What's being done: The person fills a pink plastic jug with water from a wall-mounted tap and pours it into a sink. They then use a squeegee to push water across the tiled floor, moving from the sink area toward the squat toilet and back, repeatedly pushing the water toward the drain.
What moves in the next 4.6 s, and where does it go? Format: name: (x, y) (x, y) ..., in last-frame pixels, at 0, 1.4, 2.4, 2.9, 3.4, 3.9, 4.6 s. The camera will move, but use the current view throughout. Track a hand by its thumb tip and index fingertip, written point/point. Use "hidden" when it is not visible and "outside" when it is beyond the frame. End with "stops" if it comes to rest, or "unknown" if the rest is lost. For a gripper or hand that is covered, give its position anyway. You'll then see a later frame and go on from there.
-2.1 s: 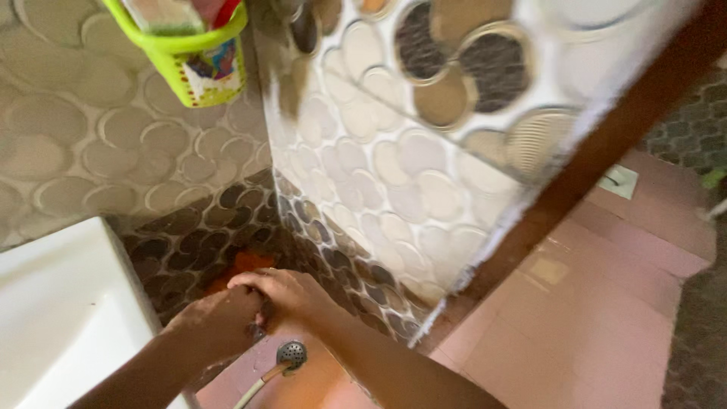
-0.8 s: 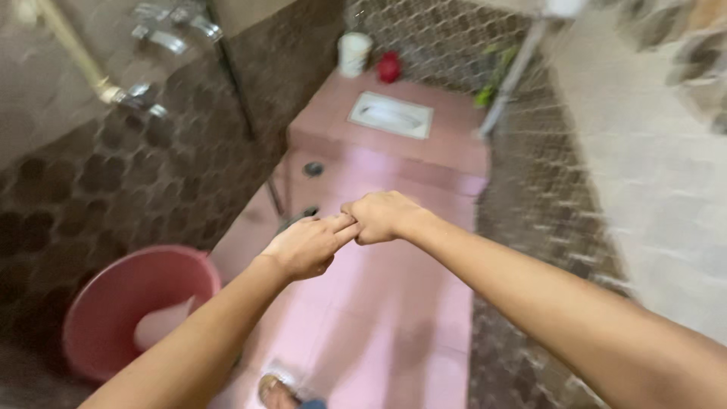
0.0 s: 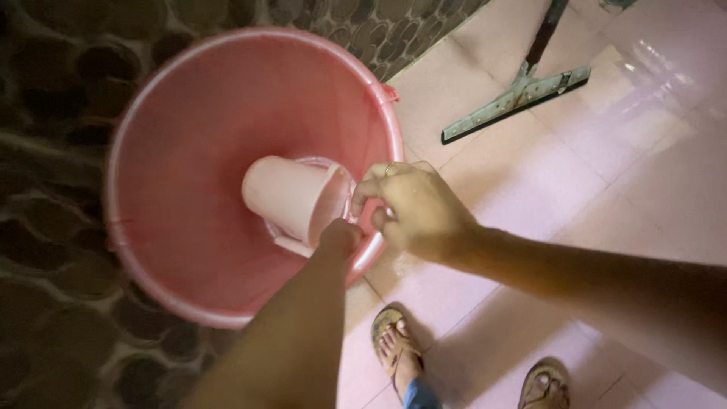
pale pink plastic jug: (295, 201) hidden outside outside outside outside outside
left hand: (371, 222)/(328, 205) outside outside outside outside outside outside

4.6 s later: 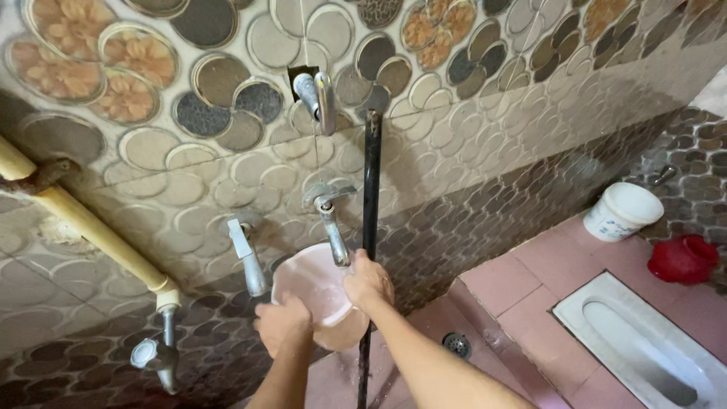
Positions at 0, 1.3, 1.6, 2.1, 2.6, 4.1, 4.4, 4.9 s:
pale pink plastic jug: (320, 295) (309, 267) (316, 266) (312, 272) (315, 271) (317, 300) (320, 296) (326, 290)
left hand: (290, 286)/(275, 308) (311, 221)/(246, 273) (310, 216)/(247, 277) (307, 221)/(244, 282) (309, 220)/(261, 268) (293, 227)/(301, 247) (289, 229)/(297, 245) (291, 228)/(293, 243)
right hand: (353, 276)/(359, 253) (300, 230)/(311, 233) (300, 233)/(309, 235) (302, 234)/(309, 234) (303, 231)/(311, 231) (290, 233)/(288, 266) (296, 235)/(302, 260) (302, 228)/(325, 266)

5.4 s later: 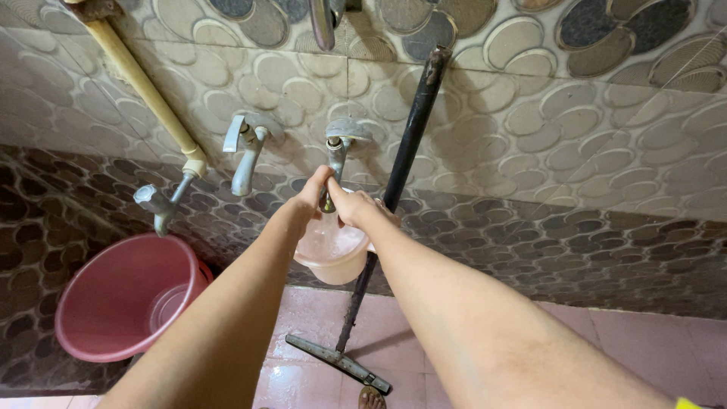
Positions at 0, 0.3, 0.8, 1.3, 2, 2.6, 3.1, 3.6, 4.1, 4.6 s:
pale pink plastic jug: (333, 243) (332, 244) (333, 244) (330, 247) (315, 248) (324, 256) (333, 257) (335, 265) (334, 270) (301, 288)
chrome tap lever handle: (349, 133) (349, 133) (349, 133) (349, 133) (349, 133) (349, 133) (342, 134) (342, 134) (326, 156) (317, 127)
left hand: (332, 169)/(335, 184) (332, 171)/(334, 183) (331, 171)/(334, 183) (329, 171)/(334, 181) (282, 239)/(268, 250) (286, 250)/(286, 257) (299, 251)/(299, 257) (303, 263)/(304, 269) (305, 267)/(306, 272) (267, 292)/(269, 297)
right hand: (326, 173)/(341, 224) (327, 175)/(341, 220) (326, 175)/(340, 217) (325, 178)/(342, 204) (330, 178)/(343, 196) (336, 156)/(351, 163) (358, 140)/(353, 143) (364, 142)/(358, 145) (317, 166)/(315, 179) (338, 214)/(335, 222)

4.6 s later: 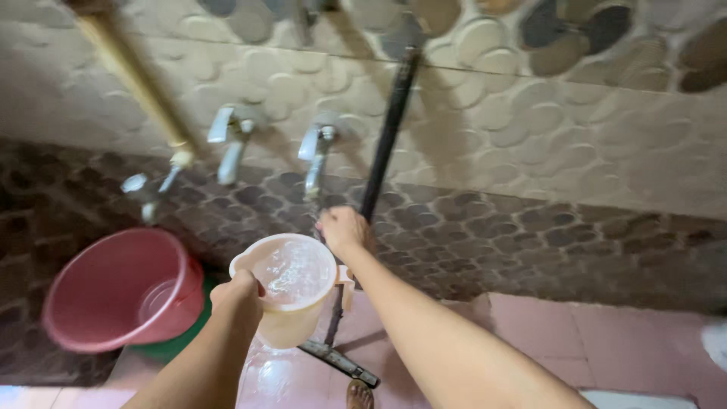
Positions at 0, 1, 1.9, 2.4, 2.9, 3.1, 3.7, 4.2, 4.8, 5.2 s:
pale pink plastic jug: (287, 286) outside outside outside outside outside outside outside outside outside
left hand: (253, 290)/(256, 295) outside outside outside outside outside outside outside outside outside
right hand: (325, 215)/(322, 223) outside outside outside outside outside outside outside outside outside

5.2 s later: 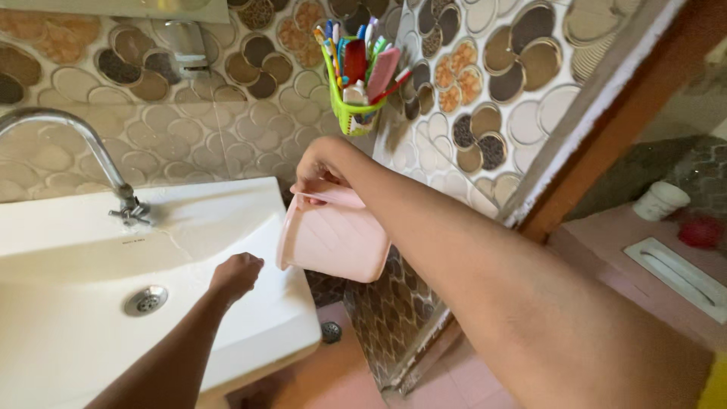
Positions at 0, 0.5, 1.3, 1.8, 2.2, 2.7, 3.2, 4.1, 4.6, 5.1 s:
pale pink plastic jug: (334, 235) (181, 357) (247, 78) (226, 48) (190, 91) (434, 261) outside outside (609, 170) (522, 180)
left hand: (261, 260)/(258, 268) (131, 397)/(116, 357) (219, 159)/(199, 133) (202, 140)/(198, 142) (134, 161)/(127, 149) (352, 247)/(355, 259) (586, 310)/(576, 335) (696, 221)/(683, 231) (576, 166)/(573, 172) (506, 168)/(502, 172)
right hand: (294, 193)/(307, 202) (125, 279)/(147, 291) (167, 42)/(183, 33) (146, 64)/(146, 36) (112, 81)/(130, 56) (391, 187)/(412, 205) outside outside (650, 168)/(650, 173) (542, 111)/(547, 105)

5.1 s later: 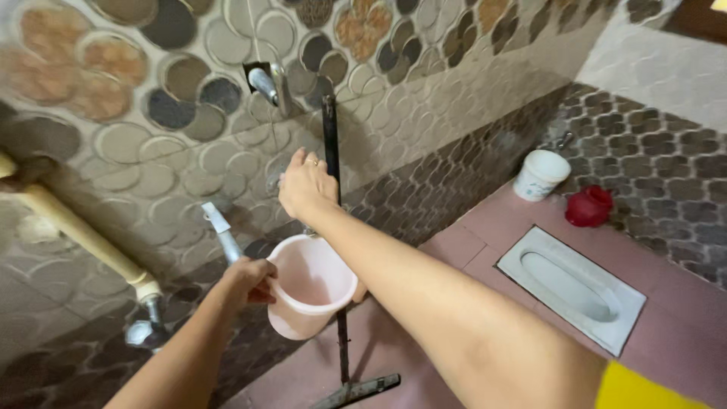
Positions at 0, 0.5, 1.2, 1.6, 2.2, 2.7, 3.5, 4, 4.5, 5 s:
pale pink plastic jug: (311, 286) (304, 270) (311, 276) (321, 281) (325, 278) (323, 272) (323, 276) stops
chrome tap lever handle: (302, 170) (287, 182) (298, 172) stops
left hand: (276, 273)/(270, 282) (271, 279)/(273, 285) (278, 286)/(276, 291) (278, 285)/(278, 292) (294, 289)/(293, 302) (297, 293)/(309, 312) (304, 302)/(309, 315) stops
right hand: (282, 179)/(300, 158) (271, 202)/(276, 181) (297, 203)/(296, 196) (287, 264)/(281, 274) (293, 267)/(287, 269) (306, 270)/(300, 266) (307, 262)/(299, 249) (313, 267)/(302, 252) (304, 263)/(297, 255) (307, 263)/(295, 252)

